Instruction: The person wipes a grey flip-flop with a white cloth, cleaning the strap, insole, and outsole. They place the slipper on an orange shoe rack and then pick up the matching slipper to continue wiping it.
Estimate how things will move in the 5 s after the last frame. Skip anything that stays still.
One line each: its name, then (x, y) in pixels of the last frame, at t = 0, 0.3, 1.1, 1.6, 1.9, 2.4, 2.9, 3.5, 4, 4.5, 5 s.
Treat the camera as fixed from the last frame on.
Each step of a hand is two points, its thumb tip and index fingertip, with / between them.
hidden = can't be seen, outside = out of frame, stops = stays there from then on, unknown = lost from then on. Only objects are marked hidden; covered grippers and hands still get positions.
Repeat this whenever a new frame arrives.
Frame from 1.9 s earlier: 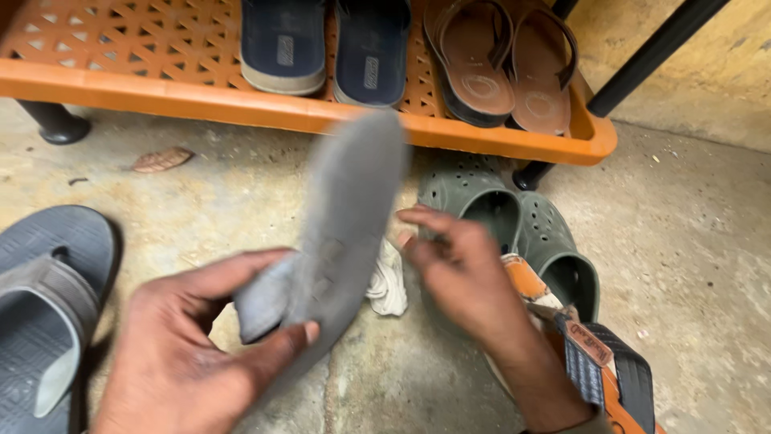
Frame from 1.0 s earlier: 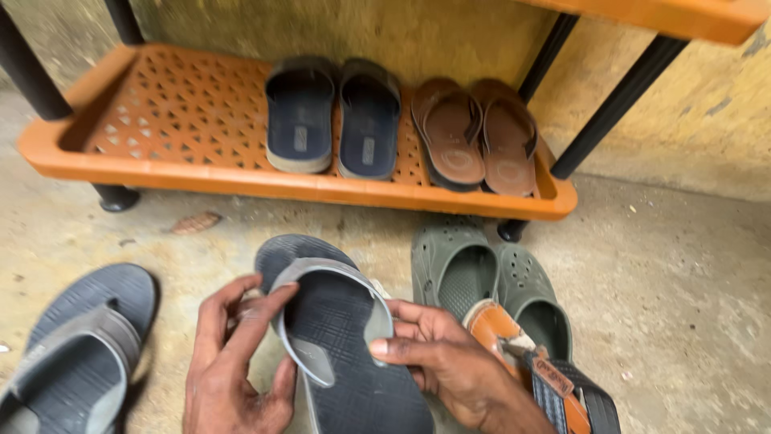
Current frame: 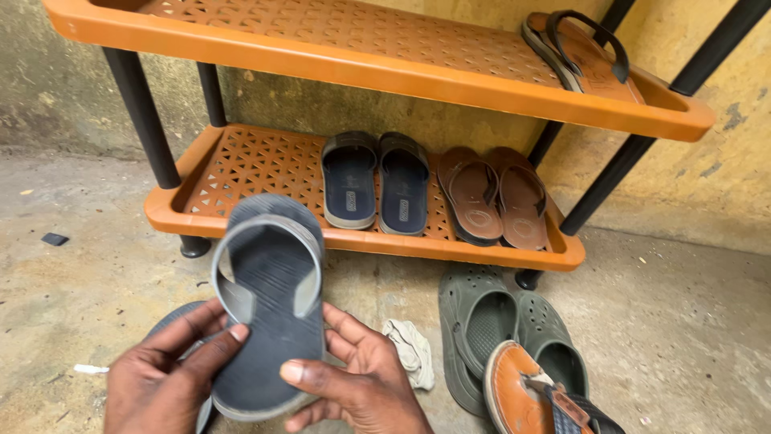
grey flip-flop: (269, 307) (235, 247) (269, 180) (274, 166) (280, 161) (277, 160) (274, 166) stops
grey flip-flop: (181, 344) (181, 344) (181, 344) (181, 344) (181, 344) (181, 344) (181, 344) (166, 386) (170, 387) (335, 374) (346, 368)
white cloth: (410, 352) (410, 352) (410, 352) (410, 352) (410, 352) (410, 352) (410, 352) (410, 352) (401, 333) (384, 359) (399, 365)
left hand: (237, 339)/(228, 306) (206, 279)/(201, 250) (243, 223)/(229, 207) (261, 220)/(249, 196) (275, 223)/(254, 194) (271, 221)/(258, 196) (225, 244)/(204, 218) (203, 350)/(193, 355) (214, 359)/(207, 355) (339, 348)/(343, 359) (360, 354)/(360, 363)
right hand: (295, 368)/(309, 308) (256, 313)/(267, 269) (271, 214)/(281, 202) (278, 211)/(306, 195) (286, 208)/(311, 197) (289, 206)/(305, 200) (253, 250)/(271, 234) (174, 347)/(181, 336) (362, 357)/(362, 321) (384, 339)/(376, 316) (401, 347)/(398, 327)

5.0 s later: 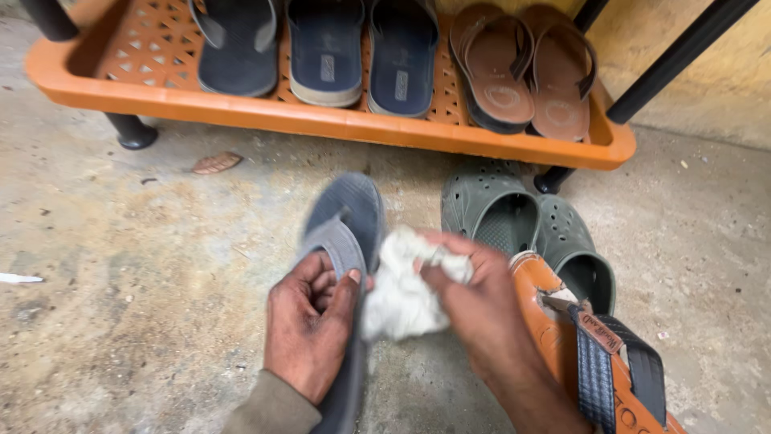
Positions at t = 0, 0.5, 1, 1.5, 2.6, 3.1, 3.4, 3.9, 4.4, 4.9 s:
grey flip-flop: (340, 295) (318, 312) (309, 319) (296, 312) (301, 282) (298, 280) (293, 277) (293, 273) (258, 292) (258, 293)
white cloth: (407, 287) (352, 275) (366, 292) (360, 262) (346, 282) (343, 298) (347, 285) (365, 312) (345, 280) (352, 259)
left hand: (358, 275)/(358, 285) (345, 300)/(346, 290) (332, 306)/(329, 299) (335, 322)/(338, 318) (315, 319)/(308, 291) (314, 313)/(302, 285) (310, 311)/(301, 295) (295, 310)/(289, 288) (311, 280)/(313, 281) (309, 270)/(314, 274)
right hand: (413, 267)/(407, 240) (362, 308)/(364, 277) (374, 301)/(362, 283) (369, 292)/(359, 246) (361, 283)/(349, 262) (350, 306)/(348, 275) (365, 301)/(355, 268) (372, 328)/(371, 305) (348, 307)/(334, 285) (353, 283)/(346, 259)

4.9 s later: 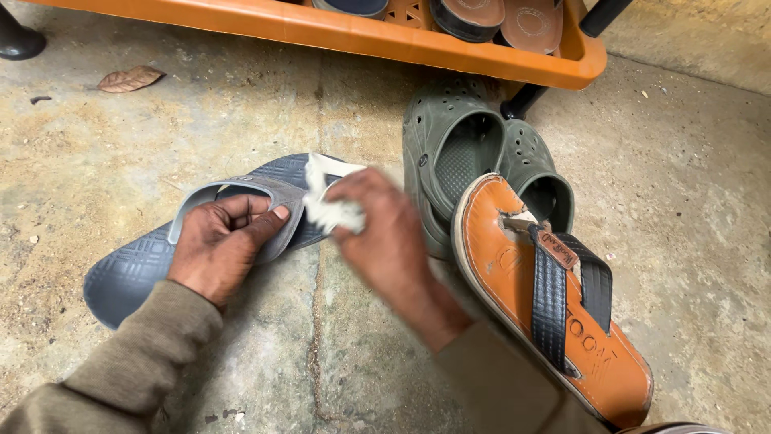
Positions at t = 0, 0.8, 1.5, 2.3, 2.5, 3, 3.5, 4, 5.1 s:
grey flip-flop: (220, 236) (231, 238) (251, 245) (244, 240) (243, 244) (244, 243) (244, 245) (244, 243) (238, 243)
white cloth: (330, 197) (331, 207) (330, 207) (344, 202) (342, 192) (332, 228) (341, 246) (347, 224) (347, 197)
left hand: (282, 216)/(288, 221) (282, 222)/(290, 215) (280, 222)/(285, 219) (285, 226)/(290, 221) (289, 231)/(295, 224) (288, 229)/(296, 223) (290, 234)/(293, 223) (286, 230)/(290, 220) (297, 232)/(288, 221)
right hand: (332, 230)/(323, 203) (324, 229)/(317, 207) (336, 233)/(331, 219) (355, 222)/(347, 207) (336, 238)/(332, 202) (327, 244)/(317, 221) (351, 244)/(342, 229) (354, 225)/(345, 202) (359, 200)/(358, 187)

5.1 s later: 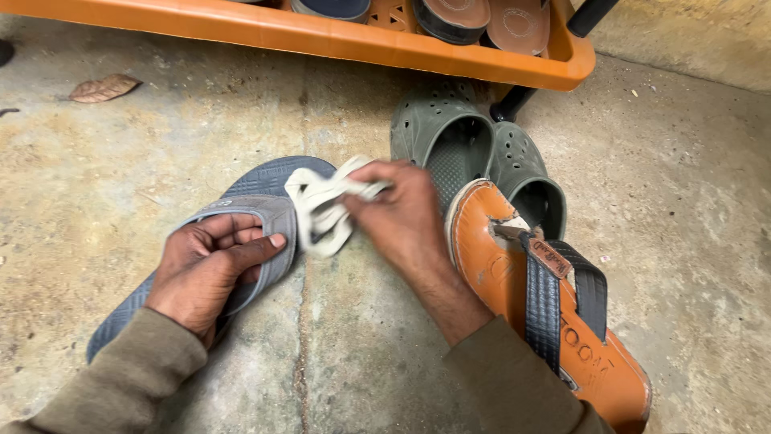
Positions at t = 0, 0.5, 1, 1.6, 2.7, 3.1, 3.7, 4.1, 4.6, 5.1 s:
grey flip-flop: (217, 257) (244, 262) (228, 260) (216, 261) (241, 262) (248, 262) (242, 262) (240, 263) (235, 261) (242, 263)
white cloth: (330, 205) (309, 239) (320, 221) (330, 205) (289, 226) (288, 219) (289, 228) (291, 242) (287, 232) (296, 213)
left hand: (279, 243)/(269, 232) (272, 242)/(268, 229) (282, 255)/(278, 240) (279, 258)/(275, 241) (232, 235)/(255, 228) (232, 236)/(265, 225) (234, 233)/(257, 232) stops
right hand: (343, 208)/(342, 195) (325, 242)/(320, 240) (321, 241)/(311, 197) (345, 213)/(336, 179) (303, 257)/(284, 231) (299, 253)/(285, 211) (306, 250)/(285, 218) (305, 257)/(276, 230) (311, 254)/(287, 230) (307, 241)/(299, 217)

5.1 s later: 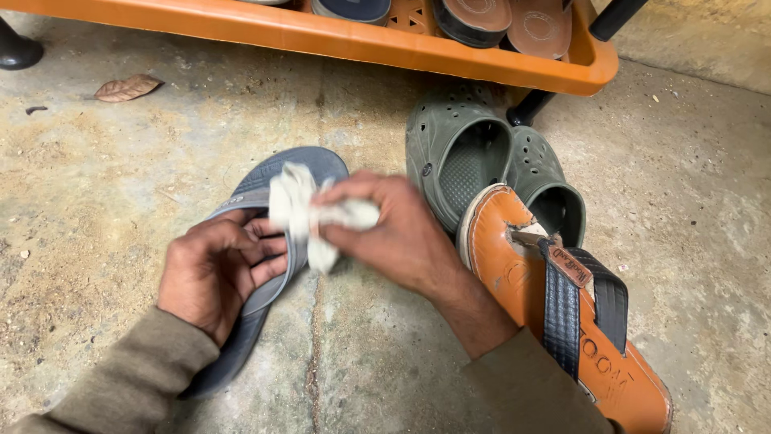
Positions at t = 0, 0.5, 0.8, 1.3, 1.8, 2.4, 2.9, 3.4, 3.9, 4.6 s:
grey flip-flop: (257, 263) (231, 243) (220, 241) (252, 257) (256, 256) (258, 258) (263, 259) (263, 253) (269, 257) (275, 261)
white cloth: (312, 213) (311, 233) (317, 230) (323, 214) (314, 247) (320, 196) (324, 204) (322, 207) (316, 228) (316, 244)
left hand: (246, 237)/(267, 231) (227, 222)/(241, 214) (268, 239)/(265, 232) (274, 237)/(279, 237) (269, 238)/(279, 234) (297, 249)/(300, 266) (299, 259)/(303, 265) (308, 270)/(311, 270) (307, 268)/(320, 264) (310, 275)/(317, 267)
right hand: (323, 242)/(315, 218) (325, 266)/(314, 250) (319, 249)/(319, 187) (320, 230)/(309, 201) (317, 258)/(302, 225) (320, 222)/(313, 180) (324, 224)/(319, 187) (324, 222)/(313, 187) (322, 234)/(311, 193) (325, 256)/(308, 222)

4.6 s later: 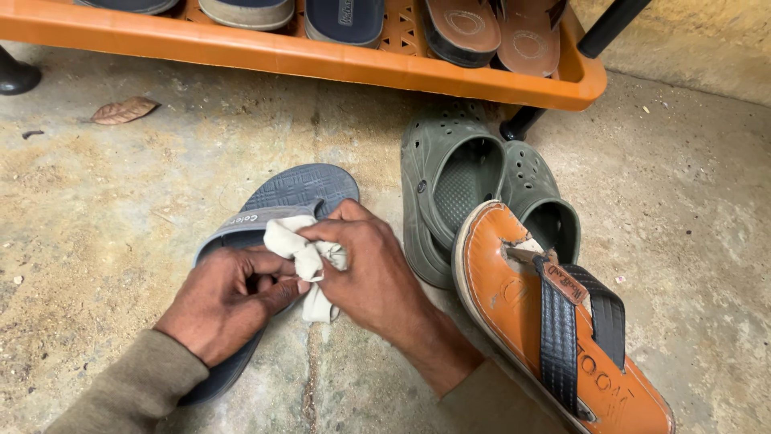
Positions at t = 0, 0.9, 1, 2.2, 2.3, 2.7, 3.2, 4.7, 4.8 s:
grey flip-flop: (265, 277) (252, 282) (253, 282) (254, 283) (247, 279) (252, 283) (251, 279) (247, 274) (251, 273)
white cloth: (306, 259) (320, 232) (300, 256) (314, 300) (308, 274) (310, 299) (306, 289) (283, 290) (279, 306)
left hand: (300, 290)/(308, 282) (280, 267)/(292, 267) (278, 272)/(294, 258) (277, 272)/(295, 266) (272, 269)/(290, 257) (274, 272)/(289, 265) (274, 270)/(295, 263) (265, 258)/(277, 259) (267, 259)/(277, 256)
right hand: (315, 271)/(298, 238) (315, 244)/(312, 218) (303, 261)/(302, 235) (314, 300)/(308, 278) (318, 275)/(313, 250) (312, 307)/(305, 285) (312, 301)/(305, 281) (283, 290)/(281, 279) (285, 320)/(281, 302)

